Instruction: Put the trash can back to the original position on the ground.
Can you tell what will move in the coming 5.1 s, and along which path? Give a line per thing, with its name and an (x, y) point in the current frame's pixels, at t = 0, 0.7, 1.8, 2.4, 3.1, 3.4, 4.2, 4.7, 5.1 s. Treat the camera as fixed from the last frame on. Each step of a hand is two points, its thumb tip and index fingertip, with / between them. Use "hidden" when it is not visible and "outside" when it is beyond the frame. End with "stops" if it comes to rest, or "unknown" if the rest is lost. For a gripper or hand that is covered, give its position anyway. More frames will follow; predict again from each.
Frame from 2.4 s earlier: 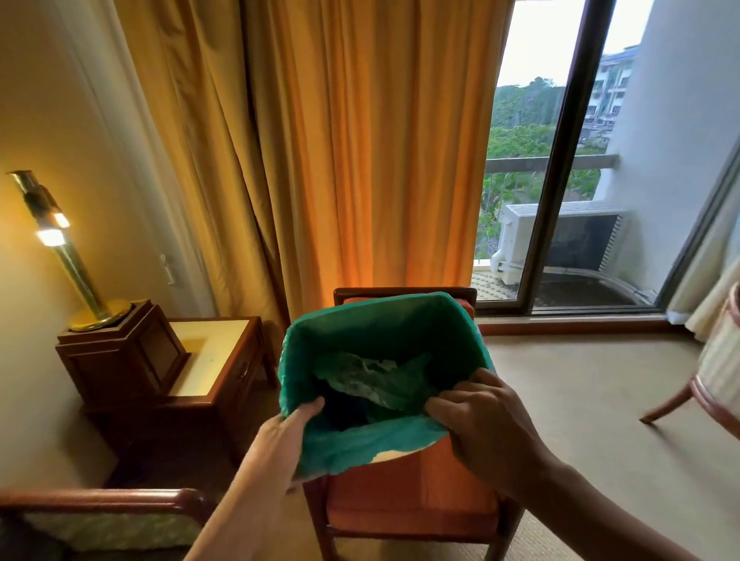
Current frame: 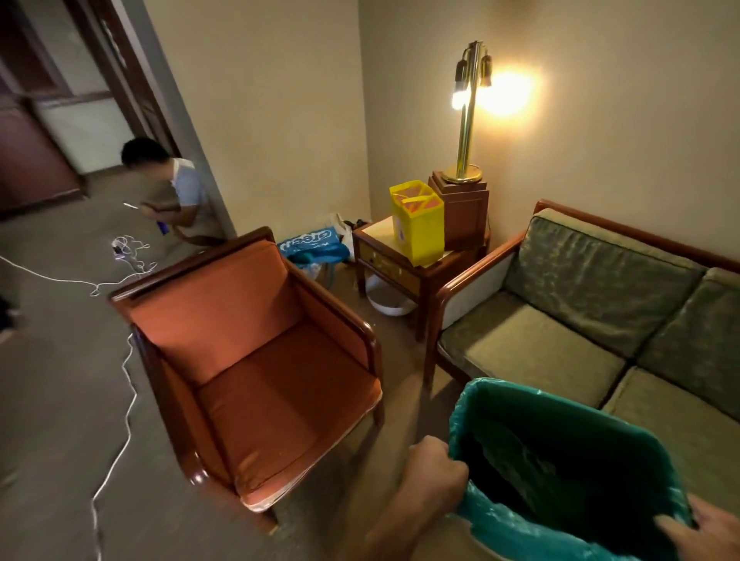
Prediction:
trash can with green liner: (567, 480) outside hidden hidden hidden hidden hidden hidden hidden
left hand: (457, 465)/(458, 464) (585, 504)/(602, 525) unknown
right hand: outside/(669, 554) outside unknown

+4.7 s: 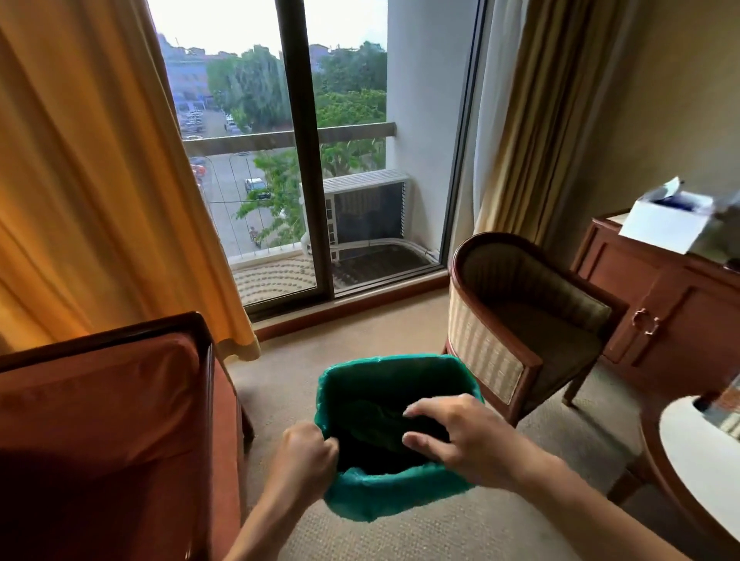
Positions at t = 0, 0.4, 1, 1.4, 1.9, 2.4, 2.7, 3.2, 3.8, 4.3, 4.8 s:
trash can with green liner: (393, 437) (398, 401) (415, 360) (425, 369) (410, 365) (416, 389) (411, 386) (402, 391) (382, 489) (385, 500) (387, 506)
left hand: (323, 438)/(323, 465) (329, 410)/(320, 427) (437, 394)/(441, 393) (398, 384)/(369, 379) (447, 364)/(440, 355) (410, 405)/(403, 410) (415, 380)/(409, 382) (394, 431)/(394, 431) (366, 531)/(369, 519) (399, 522)/(398, 514) (363, 490)/(343, 469)
right hand: (406, 436)/(401, 410) (459, 390)/(448, 363) (462, 351)/(453, 347) (469, 356)/(460, 354) (462, 352)/(454, 351) (468, 363)/(456, 361) (464, 360)/(452, 356) (448, 377)/(438, 373) (415, 478)/(411, 476) (397, 507)/(396, 512) (406, 463)/(399, 453)

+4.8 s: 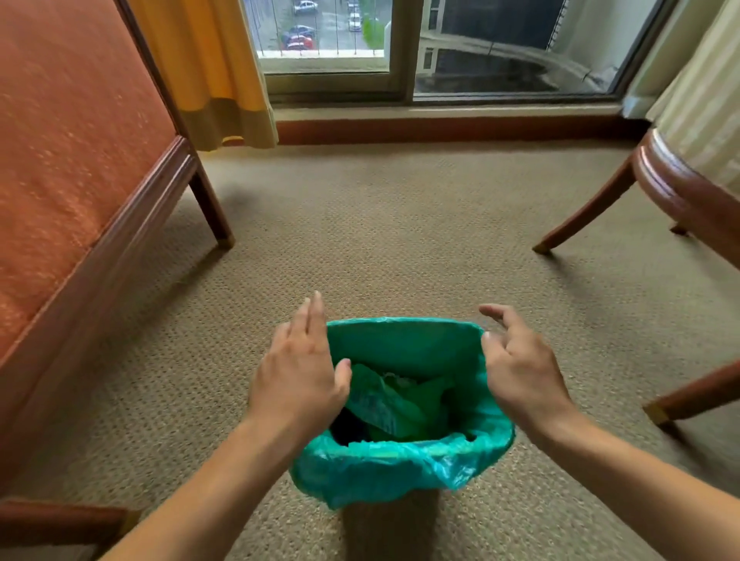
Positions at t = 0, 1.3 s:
trash can with green liner: (402, 413) (124, 430)
left hand: (349, 353)/(314, 287) (223, 374)/(220, 335)
right hand: (487, 330)/(474, 304) (215, 392)/(245, 330)

